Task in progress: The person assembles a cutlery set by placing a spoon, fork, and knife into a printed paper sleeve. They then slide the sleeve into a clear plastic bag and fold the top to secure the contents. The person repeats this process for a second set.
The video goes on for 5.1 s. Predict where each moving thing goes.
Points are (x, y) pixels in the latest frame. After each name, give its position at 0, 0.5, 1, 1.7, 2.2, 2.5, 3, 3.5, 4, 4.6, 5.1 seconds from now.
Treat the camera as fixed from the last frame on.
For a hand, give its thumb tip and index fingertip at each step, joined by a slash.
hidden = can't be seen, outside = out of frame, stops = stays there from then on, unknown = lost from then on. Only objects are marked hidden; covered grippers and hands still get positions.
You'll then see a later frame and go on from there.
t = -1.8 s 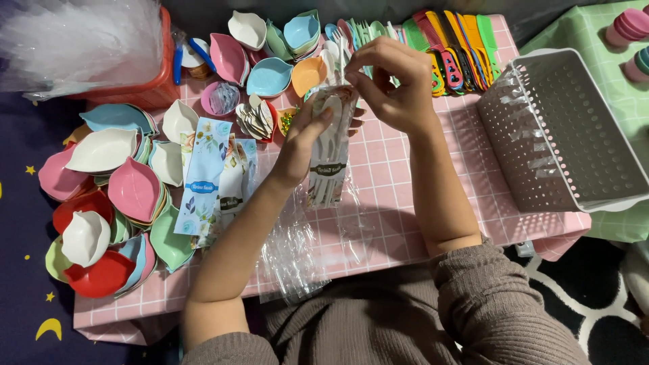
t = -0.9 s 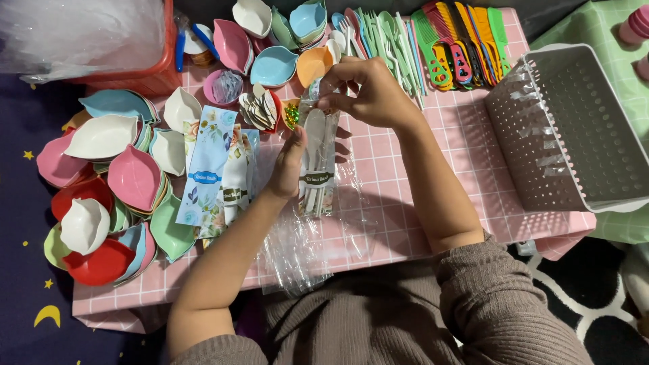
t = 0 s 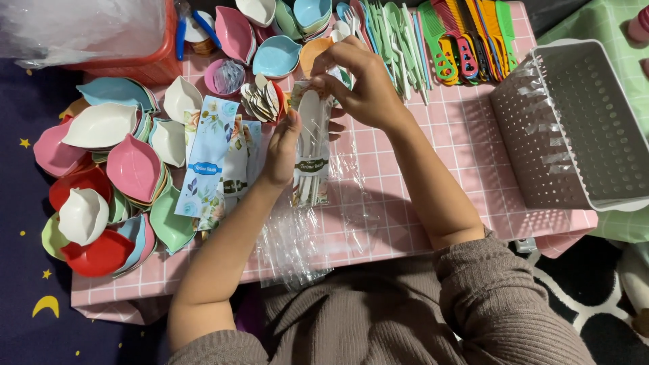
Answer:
white cutlery set with floral card in clear bag: (311, 145) (311, 152) (313, 154) (319, 122) (348, 101) (335, 124) (335, 119) (329, 104) (345, 118) (348, 103) (348, 100)
left hand: (293, 115)/(307, 106) (297, 119)/(296, 142) (313, 117)/(323, 92) (320, 101)/(317, 78) (323, 56)/(314, 45) (305, 51)/(293, 37) (300, 57)/(294, 36) (323, 72)/(324, 39) (312, 60)/(313, 51) (297, 57)/(301, 46) (302, 51)/(302, 33)
right hand: (317, 76)/(317, 74) (306, 93)/(309, 93) (317, 91)/(324, 65) (321, 74)/(325, 73) (355, 46)/(366, 5) (332, 84)/(348, 2) (330, 87)/(324, 61) (339, 72)/(340, 51) (340, 60)/(339, 40) (330, 115)/(324, 76) (334, 110)/(331, 19)

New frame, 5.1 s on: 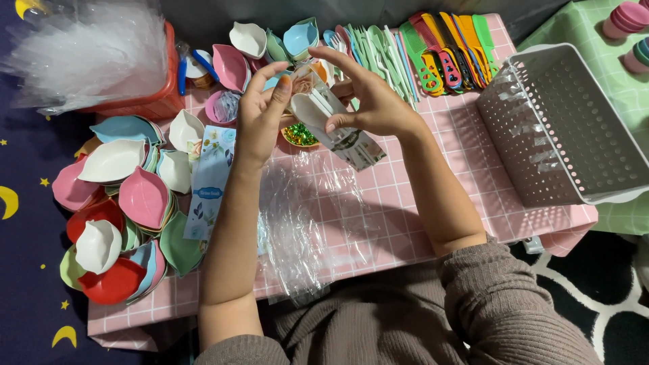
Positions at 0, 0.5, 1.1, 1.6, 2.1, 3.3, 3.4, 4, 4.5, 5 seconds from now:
white cutlery set with floral card in clear bag: (335, 120) (331, 118) (328, 125) (328, 122) (329, 119) (329, 118) (329, 116) (324, 114) (320, 116) (320, 122)
left hand: (288, 81)/(288, 64) (287, 80)/(271, 60) (282, 88)/(282, 64) (284, 86)/(271, 60) (281, 81)/(261, 58) (302, 96)/(303, 67) (301, 95)/(300, 67) (287, 84)/(280, 62) (286, 83)/(295, 71) (271, 81)/(287, 83)
right hand: (321, 131)/(312, 51) (321, 128)/(311, 51) (315, 137)/(298, 62) (311, 133)/(301, 60) (314, 121)/(314, 44) (313, 128)/(312, 46) (313, 126)/(312, 46) (313, 121)/(314, 47) (315, 123)/(308, 72) (317, 114)/(304, 88)

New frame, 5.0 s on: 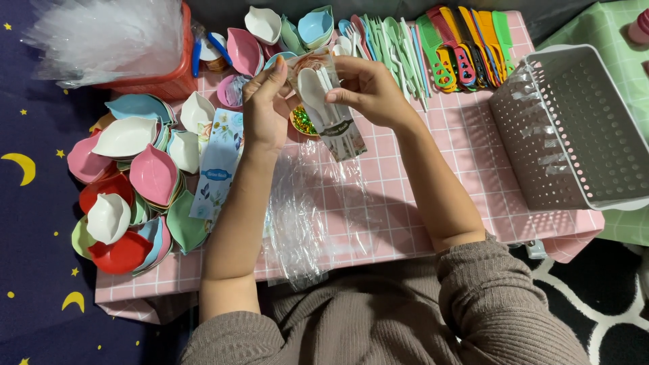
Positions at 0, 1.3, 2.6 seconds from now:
white cutlery set with floral card in clear bag: (328, 107) (358, 68) (370, 137)
left hand: (282, 64)/(297, 67) (355, 127)/(352, 108) (314, 76)/(315, 76)
right hand: (325, 99)/(314, 73) (369, 43)/(367, 39) (366, 115)/(366, 103)

